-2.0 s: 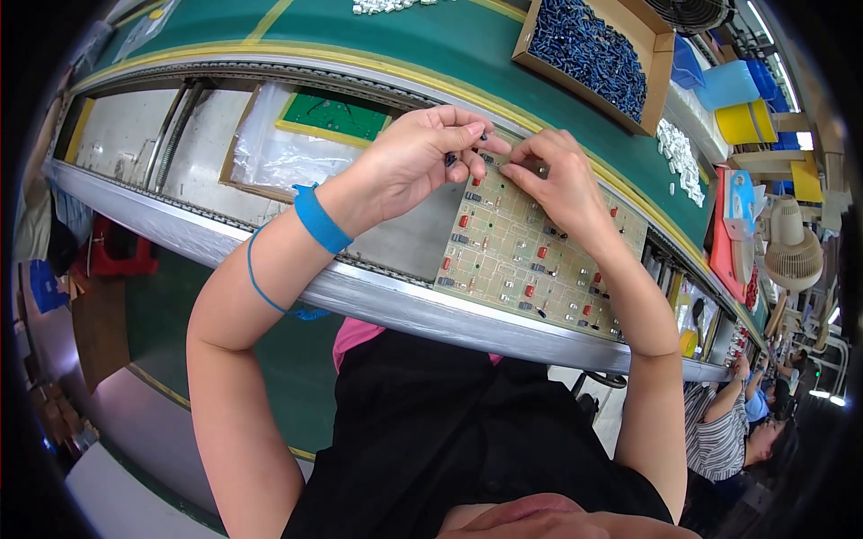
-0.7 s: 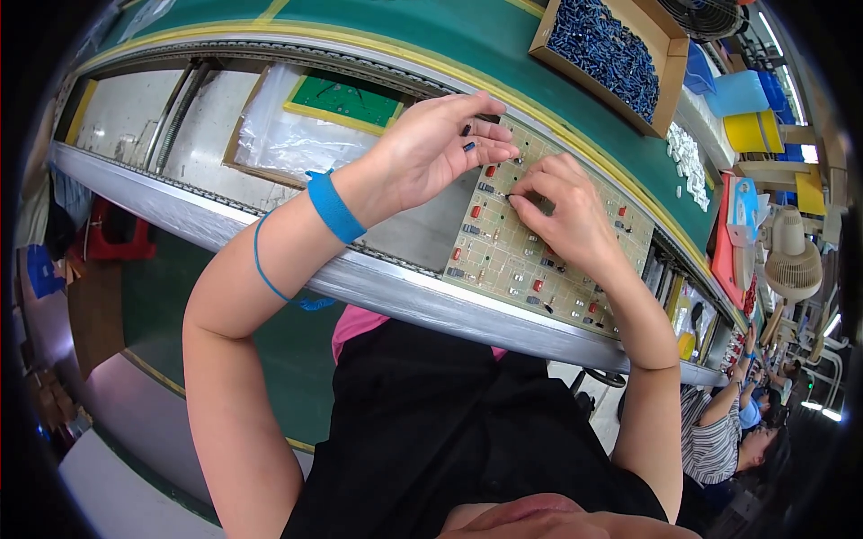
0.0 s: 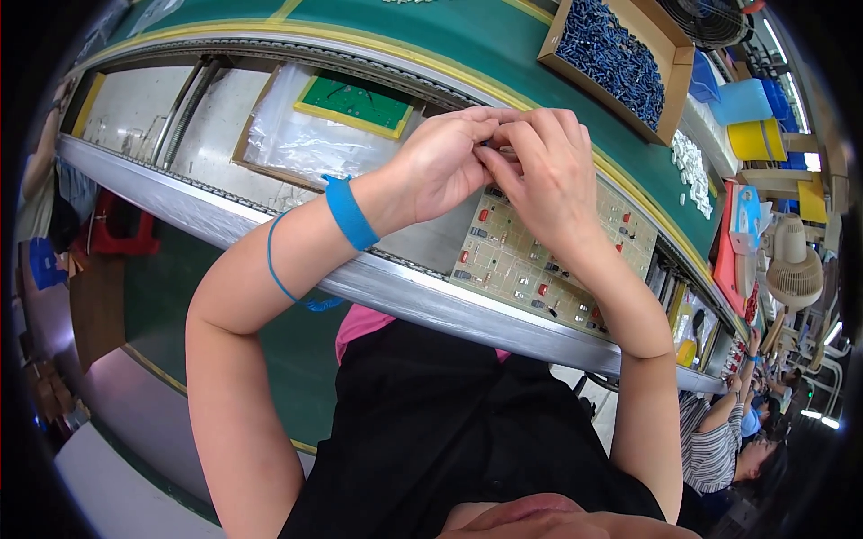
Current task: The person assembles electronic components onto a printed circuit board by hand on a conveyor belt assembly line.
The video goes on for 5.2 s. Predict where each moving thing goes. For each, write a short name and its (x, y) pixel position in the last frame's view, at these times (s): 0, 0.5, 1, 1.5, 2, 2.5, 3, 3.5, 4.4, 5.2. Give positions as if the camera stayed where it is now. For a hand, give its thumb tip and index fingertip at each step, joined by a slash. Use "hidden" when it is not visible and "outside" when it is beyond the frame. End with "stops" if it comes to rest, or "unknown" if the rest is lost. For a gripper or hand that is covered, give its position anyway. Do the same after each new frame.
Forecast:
small blue capacitor: (481, 146) (521, 198) (504, 240) (498, 240) (498, 240) (498, 240) (498, 240) (498, 240) (498, 240) hidden
small blue capacitor: (480, 155) (475, 152) (476, 151) (483, 156) (483, 158) (546, 178) (490, 278) (484, 283) (576, 323) hidden
left hand: (494, 116)/(524, 118) (489, 102)/(508, 118) (493, 99)/(507, 113) (496, 96)/(517, 119) (504, 103)/(531, 128) (543, 166)/(542, 178) (522, 124)/(528, 142) (524, 126)/(529, 141) (411, 12)/outside (388, 1)/outside
right hand: (495, 153)/(508, 142) (532, 200)/(539, 192) (518, 245)/(524, 237) (520, 214)/(525, 202) (507, 178)/(502, 157) (557, 185)/(559, 173) (510, 281)/(509, 271) (504, 288)/(504, 279) (674, 501)/outside (688, 222)/(684, 210)

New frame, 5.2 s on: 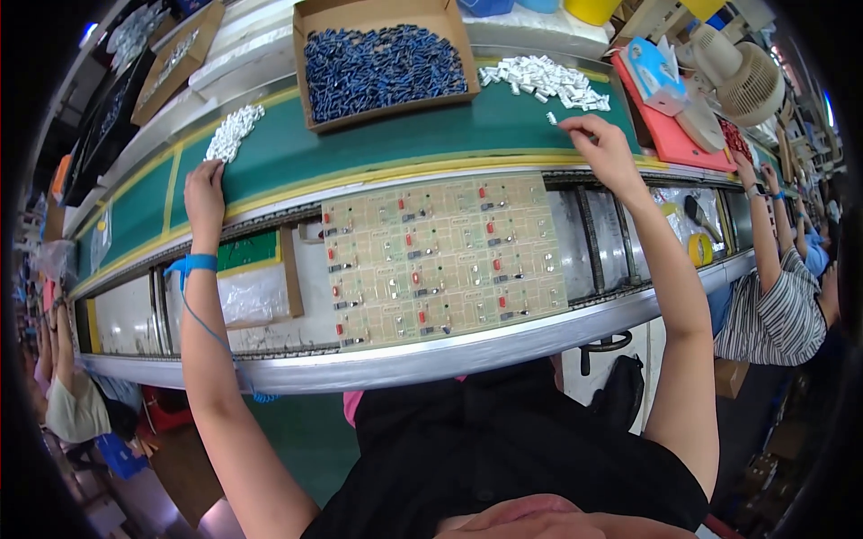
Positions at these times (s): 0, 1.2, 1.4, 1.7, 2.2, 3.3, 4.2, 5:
long white connector: (552, 119) (517, 179) stops
long white connector: hidden hidden hidden hidden (535, 100) (553, 164) (553, 173) (530, 211)
small white connector: hidden (318, 134) (360, 136) (388, 145) (436, 164) (477, 183) stops
small white connector: hidden (307, 156) (348, 156) (378, 158) hidden hidden hidden (448, 159)
left hand: (217, 168)/(216, 164) (300, 129)/(313, 121) (345, 127)/(358, 125) (376, 129)/(387, 129) (431, 164)/(435, 161) (466, 182)/(465, 182) (466, 180)/(467, 180) (465, 160)/(468, 152)
right hand: (570, 134)/(559, 126) (523, 181)/(519, 173) (522, 182)/(518, 175) (523, 168)/(519, 161) (539, 104)/(545, 103) (551, 171)/(547, 161) (551, 176)/(545, 168) (534, 214)/(532, 205)

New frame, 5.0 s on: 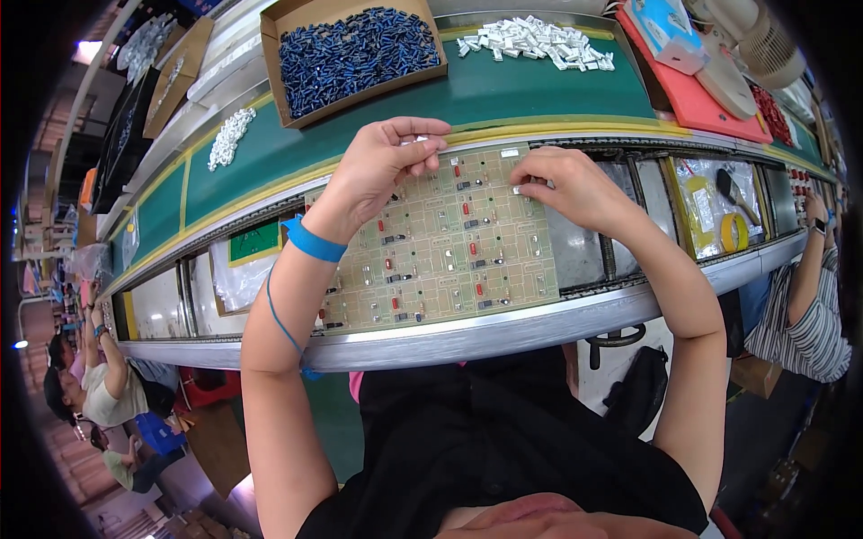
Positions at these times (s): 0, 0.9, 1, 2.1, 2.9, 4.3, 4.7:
long white connector: hidden (557, 60) (558, 60) (521, 194) (524, 226) stops
long white connector: hidden hidden hidden hidden hidden (538, 79) (561, 99)
small white connector: (422, 139) (435, 157) (437, 157) (425, 176) (448, 197) (466, 186) (468, 191)
left hand: (438, 138)/(446, 128) (425, 158)/(440, 148) (426, 160)/(440, 150) (417, 178)/(430, 171) (439, 193)/(448, 187) (458, 194)/(455, 191) (458, 195)/(455, 198)
right hand: (527, 191)/(524, 181) (561, 68)/(569, 65) (561, 65)/(570, 63) (535, 197)/(525, 179) (533, 229)/(525, 218) (545, 82)/(552, 78) (561, 104)/(561, 90)

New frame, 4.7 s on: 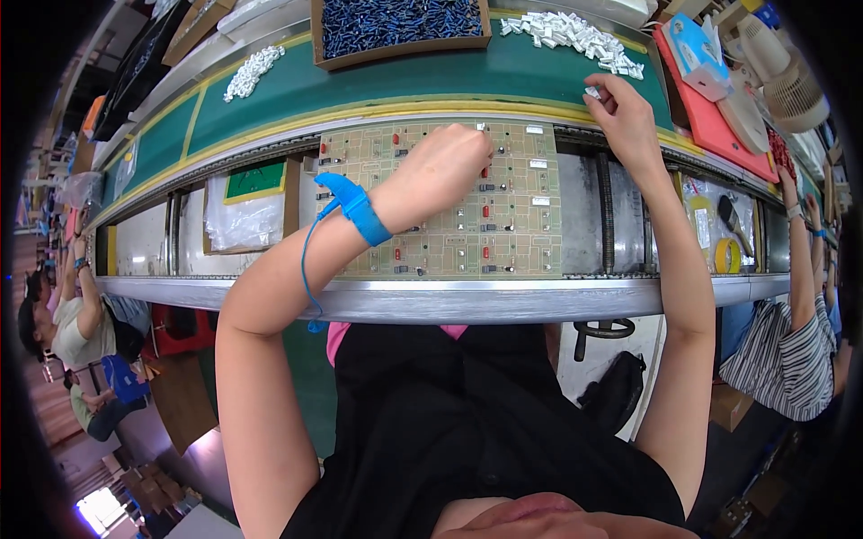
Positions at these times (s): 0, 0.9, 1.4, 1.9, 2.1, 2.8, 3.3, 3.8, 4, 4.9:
long white connector: (592, 92) (586, 99) (579, 104) (577, 105) (577, 104) (541, 240) stops
small white connector: hidden (467, 145) (488, 192) (485, 197) stops
small white connector: hidden hidden hidden hidden hidden hidden (453, 189) (473, 213) (485, 226) (487, 240)
left hand: (477, 161)/(472, 164) (465, 143)/(469, 146) (482, 195)/(477, 189) (484, 200)/(474, 198) (485, 201)/(473, 201) (468, 184)/(472, 188) (451, 190)/(452, 185) (465, 213)/(470, 207) (476, 225)/(473, 218) (448, 184)/(450, 177)
right hand: (589, 97)/(592, 85) (584, 102)/(582, 95) (583, 101)/(577, 95) (581, 102)/(574, 94) (580, 102)/(574, 94) (554, 246)/(560, 239) (587, 135)/(586, 126) (599, 72)/(601, 66) (593, 71)/(595, 67) (600, 68)/(591, 62)

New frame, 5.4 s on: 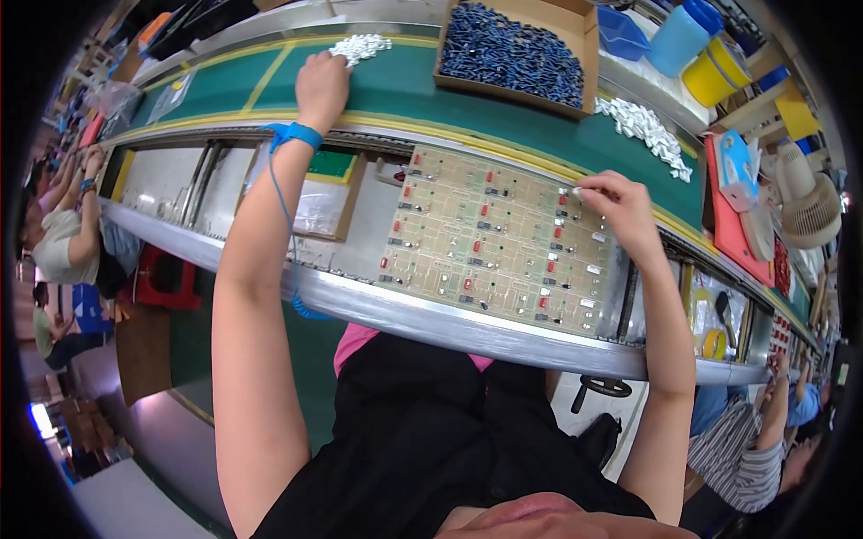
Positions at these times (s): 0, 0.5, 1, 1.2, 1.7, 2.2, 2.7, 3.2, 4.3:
long white connector: (576, 190) (538, 184) stops
long white connector: hidden hidden (564, 186) (569, 196) (583, 196) (593, 200) (596, 197) (547, 210) (531, 214)
small white connector: hidden hidden (359, 75) (363, 72) (452, 107) (491, 162) (496, 167) stops
small white connector: hidden hidden hidden hidden (434, 117) (450, 125) (468, 135) (486, 146) (467, 159)
left hand: (347, 70)/(341, 68) (353, 69)/(346, 67) (357, 62)/(359, 63) (361, 59)/(365, 60) (446, 103)/(452, 101) (484, 165)/(484, 163) (494, 161)/(495, 160) (484, 147)/(479, 158) (471, 162)/(460, 162)
right hand: (584, 192)/(581, 186) (546, 184)/(546, 178) (570, 190)/(567, 180) (578, 202)/(574, 194) (589, 203)/(583, 195) (595, 198)/(592, 180) (597, 197)/(587, 190) (555, 216)/(553, 208) (538, 216)/(544, 215)

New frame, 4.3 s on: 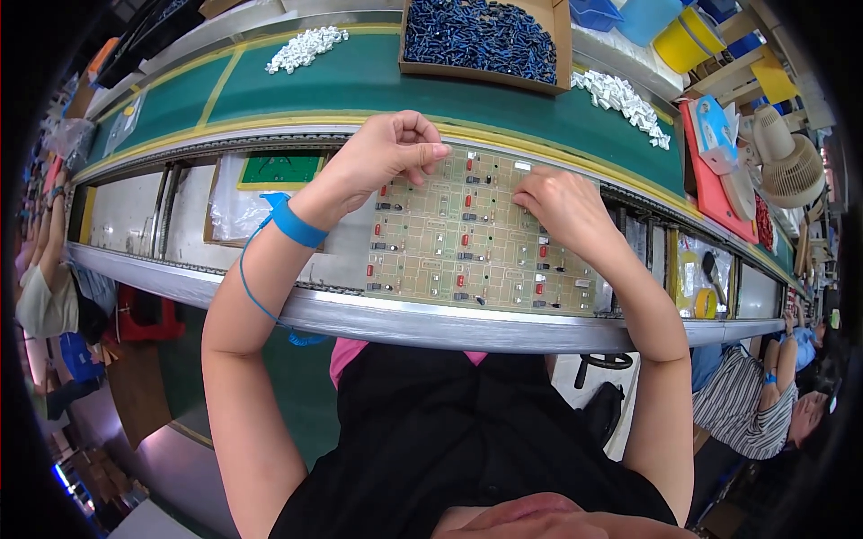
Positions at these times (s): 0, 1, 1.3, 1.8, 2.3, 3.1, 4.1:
long white connector: hidden (595, 96) (591, 105) (586, 126) (549, 202) (517, 233) (515, 233)
small white connector: (446, 148) (470, 186) stops
small white connector: hidden hidden hidden hidden hidden (336, 52) (467, 213)
left hand: (451, 151)/(438, 151) (463, 187)/(459, 181) (462, 190)/(460, 187) (455, 193)/(462, 190) (335, 59)/(322, 58) (339, 55)/(334, 56) (455, 211)/(453, 206)
right hand: (524, 199)/(529, 197) (595, 100)/(602, 100) (595, 109)/(601, 109) (591, 133)/(591, 119) (562, 206)/(560, 196) (528, 237)/(535, 231) (526, 236)/(533, 232)

